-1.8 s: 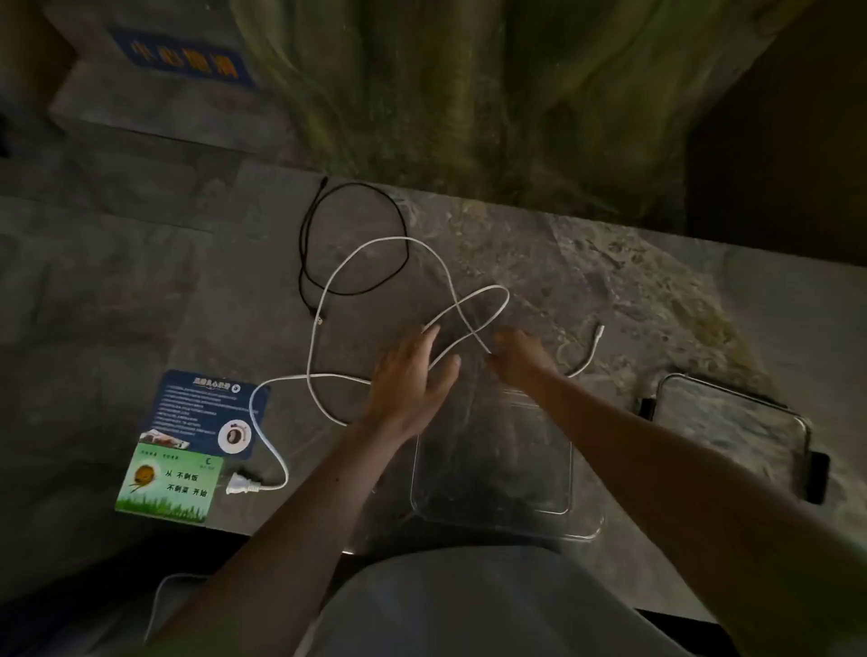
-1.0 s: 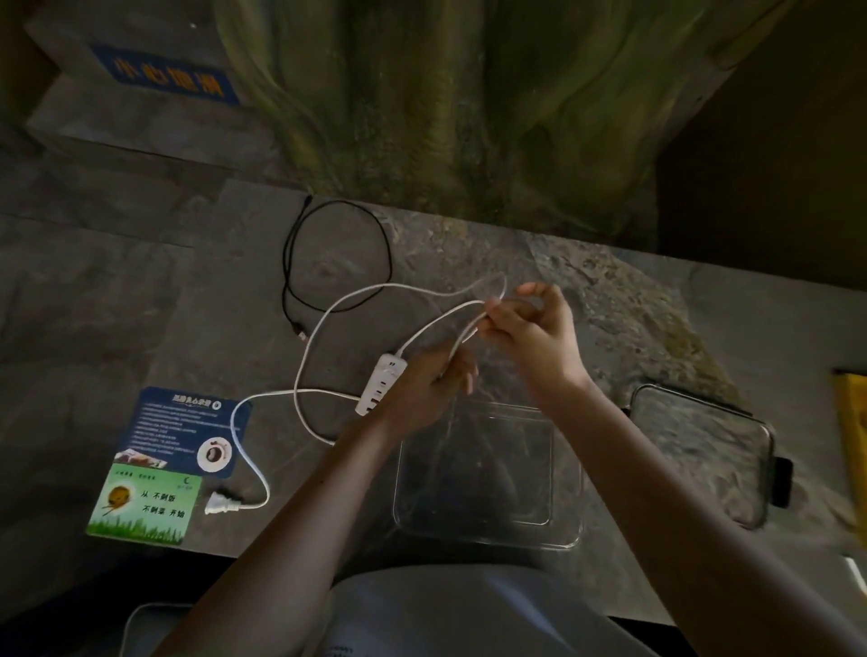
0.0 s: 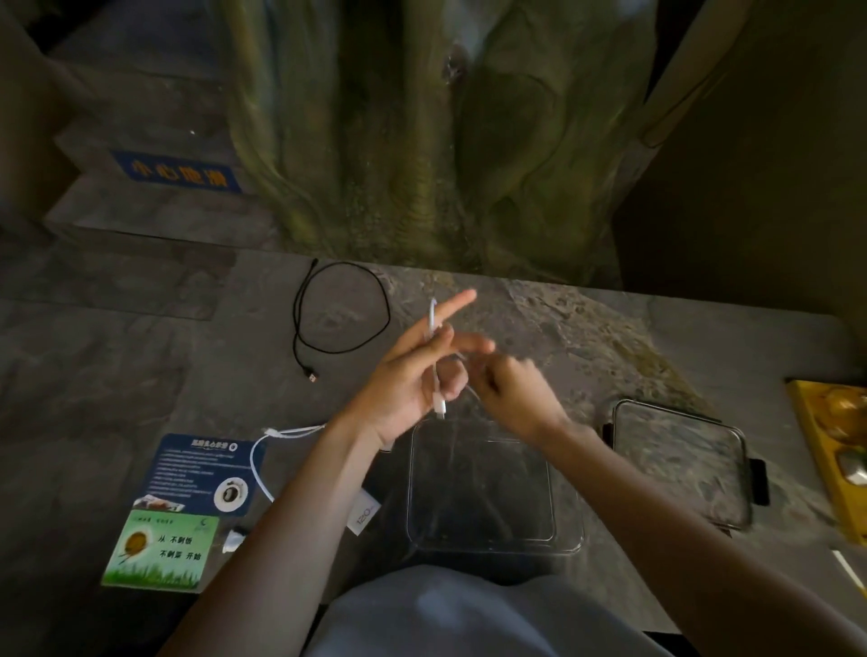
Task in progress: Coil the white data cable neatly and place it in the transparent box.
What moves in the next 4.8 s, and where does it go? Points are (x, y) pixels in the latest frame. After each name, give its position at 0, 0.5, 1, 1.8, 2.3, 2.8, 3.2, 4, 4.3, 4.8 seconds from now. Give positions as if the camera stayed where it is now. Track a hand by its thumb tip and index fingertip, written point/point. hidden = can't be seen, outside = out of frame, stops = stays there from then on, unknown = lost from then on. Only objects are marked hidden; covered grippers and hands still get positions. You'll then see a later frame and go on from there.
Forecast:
white data cable: (440, 355) (421, 361) (460, 355) (420, 336) (446, 339) (465, 353) (413, 311) (468, 352) (438, 320) (454, 317)
left hand: (455, 331)/(477, 298) (391, 310)/(385, 281) (456, 333)/(496, 335) (399, 272)/(428, 245) (471, 322)/(486, 293) (456, 324)/(507, 359) (408, 264)/(419, 236) (468, 322)/(501, 359) (444, 289)/(489, 282) (482, 328)/(498, 296)
right hand: (467, 368)/(465, 370) (484, 410)/(467, 403) (467, 327)/(464, 317) (454, 404)/(459, 416) (447, 388)/(430, 373) (486, 290)/(496, 306) (453, 387)/(445, 396) (492, 304)/(492, 319) (474, 326)/(476, 352) (456, 396)/(450, 388)

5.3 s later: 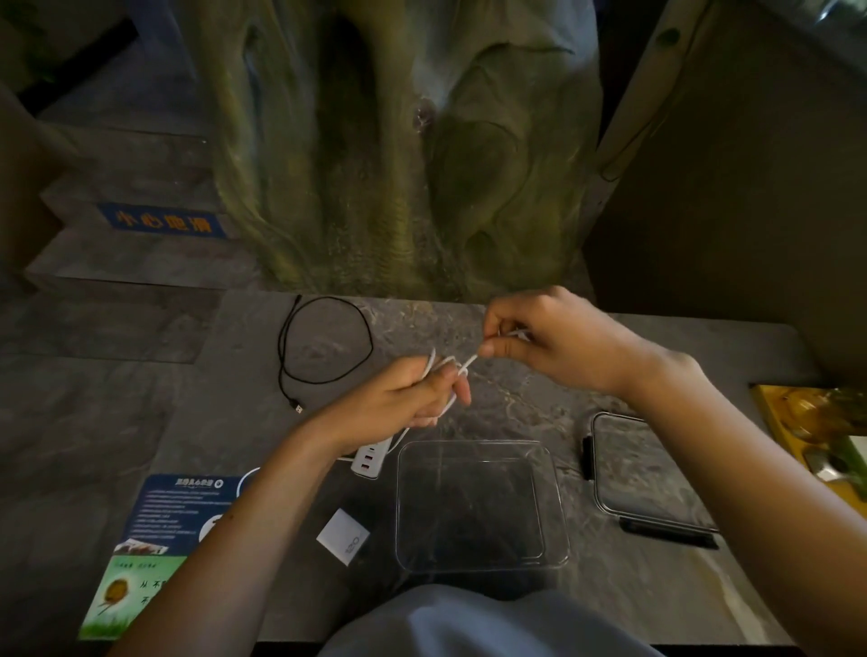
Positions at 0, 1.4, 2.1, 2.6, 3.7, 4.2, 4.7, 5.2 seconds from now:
white data cable: (447, 373) (443, 370) (452, 377) (456, 368) (431, 378) (431, 363) (449, 368) (458, 372)
left hand: (457, 362)/(465, 401) (428, 332)/(439, 360) (431, 338)/(452, 366) (434, 333)/(459, 350) (398, 344)/(415, 363) (403, 327)/(419, 353) (423, 334)/(438, 347) (435, 334)/(455, 360)
right hand: (479, 347)/(483, 344) (464, 353)/(454, 345) (474, 363)/(479, 345) (452, 393)/(455, 354) (488, 357)/(482, 350) (489, 394)/(481, 380) (479, 370)/(485, 351) (470, 378)/(461, 366)

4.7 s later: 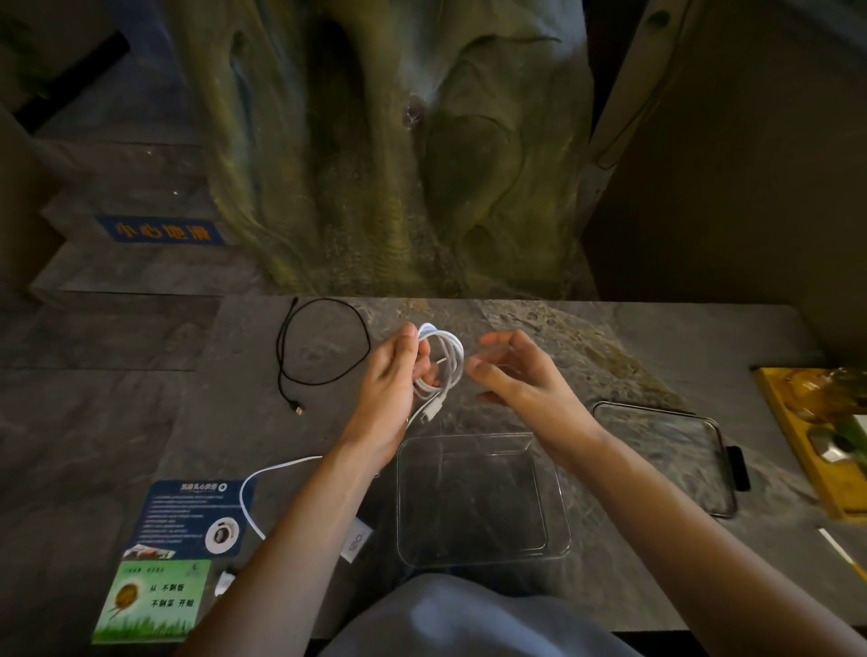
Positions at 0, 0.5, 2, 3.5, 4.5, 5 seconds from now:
white data cable: (439, 363) (447, 366) (456, 369) (446, 376) (478, 423) (474, 457)
left hand: (411, 330)/(428, 343) (422, 330)/(444, 355) (430, 364)/(428, 339) (445, 372)/(451, 370) (470, 405)/(477, 399) (464, 457)/(456, 445)
right hand: (466, 363)/(474, 344) (459, 372)/(450, 360) (470, 378)/(463, 364) (462, 377)/(456, 370) (488, 422)/(483, 417) (488, 457)/(485, 445)

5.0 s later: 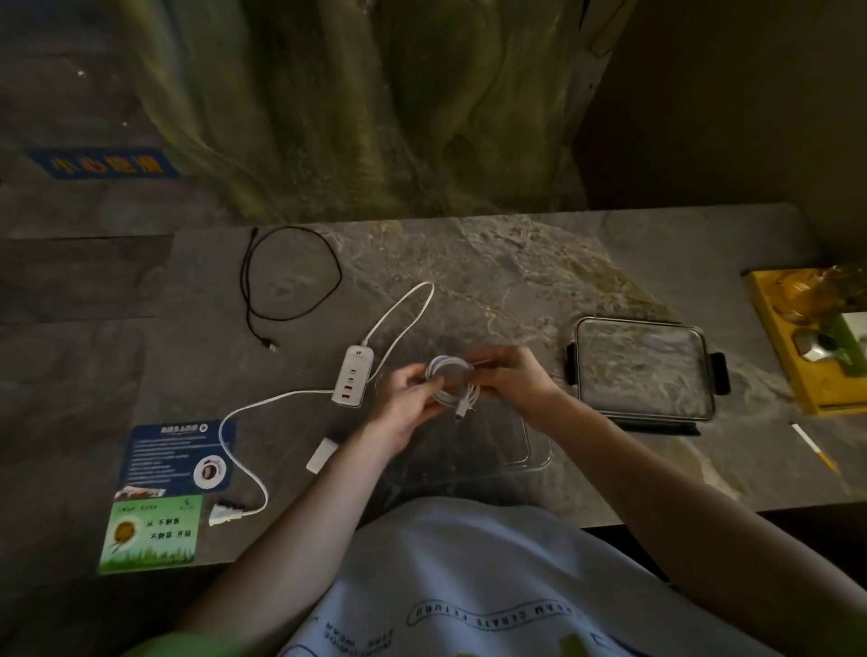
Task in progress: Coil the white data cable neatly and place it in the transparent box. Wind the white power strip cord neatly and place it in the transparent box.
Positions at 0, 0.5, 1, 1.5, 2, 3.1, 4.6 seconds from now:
white data cable: (451, 382) (441, 403) (425, 398) (412, 400) (413, 402) (401, 407) (401, 407)
white power strip with cord: (354, 375) (354, 375) (354, 375) (354, 375) (354, 375) (353, 372) (254, 348)
left hand: (442, 382)/(434, 372) (429, 405)/(425, 395) (419, 401)/(420, 394) (414, 411)/(403, 396) (410, 413)/(398, 387) (356, 389)/(323, 368) (243, 348)/(274, 302)
right hand: (466, 381)/(462, 369) (455, 409)/(455, 395) (439, 401)/(438, 394) (428, 401)/(430, 398) (440, 408)/(438, 399) (384, 381)/(379, 340) (296, 349)/(290, 339)

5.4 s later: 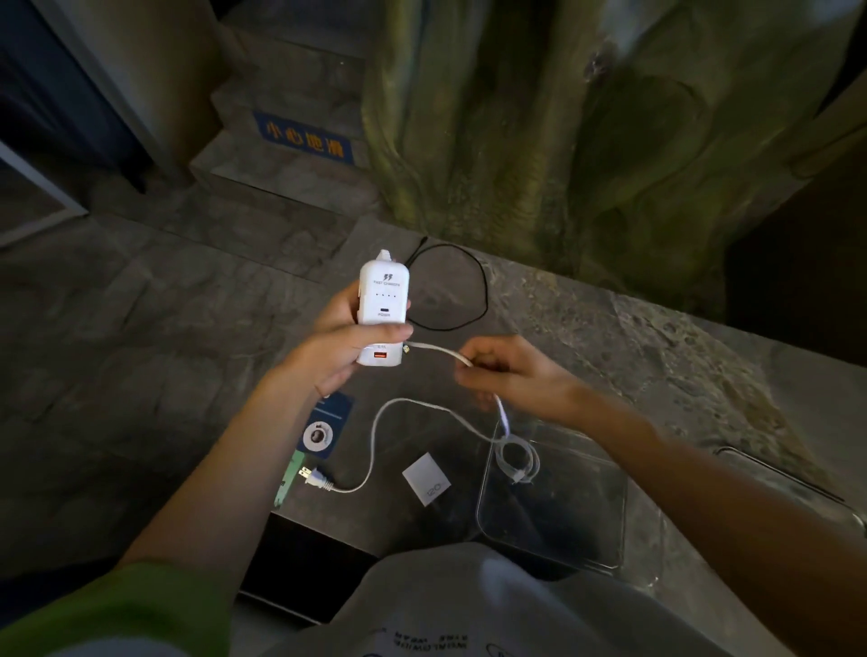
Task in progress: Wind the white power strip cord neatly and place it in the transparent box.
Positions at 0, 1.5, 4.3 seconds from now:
white power strip with cord: (383, 313) (346, 304) (395, 306)
left hand: (409, 336)/(400, 283) (378, 346)/(369, 276) (393, 322)/(398, 244)
right hand: (458, 374)/(459, 380) (400, 363)/(404, 372) (434, 325)/(421, 337)

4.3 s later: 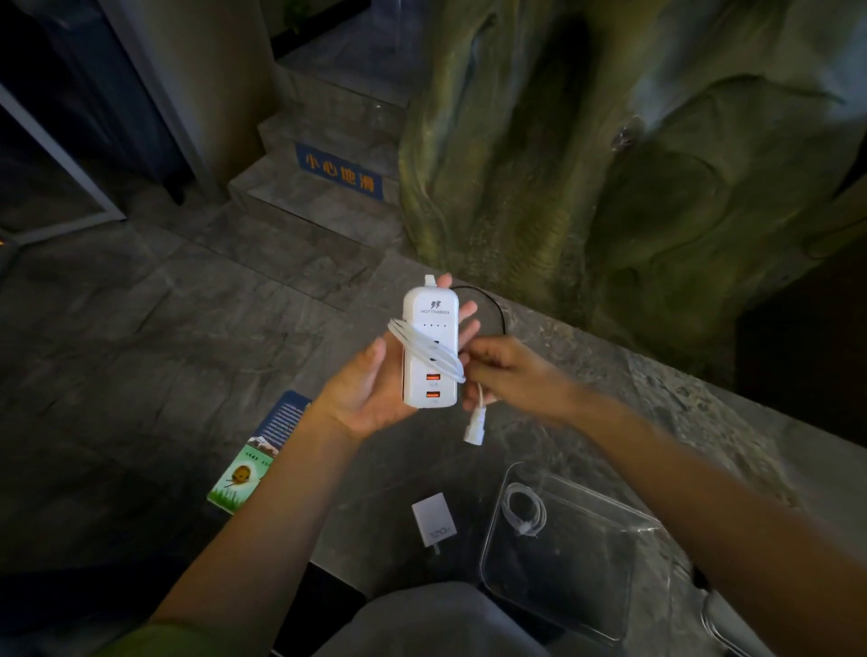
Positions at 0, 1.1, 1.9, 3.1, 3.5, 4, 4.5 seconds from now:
white power strip with cord: (431, 347) (420, 349) (470, 371) (500, 380) (505, 401) (507, 391) (494, 378)
left hand: (439, 365)/(440, 289) (437, 370)/(441, 321) (471, 358)/(489, 348) (506, 379)/(467, 345) (504, 391)/(506, 358) (499, 379)/(520, 353) (478, 375)/(491, 365)
right hand: (465, 368)/(452, 379) (474, 377)/(471, 352) (478, 396)/(475, 364) (529, 385)/(532, 369) (542, 385)/(544, 362) (545, 389)/(551, 372) (510, 434)/(516, 405)

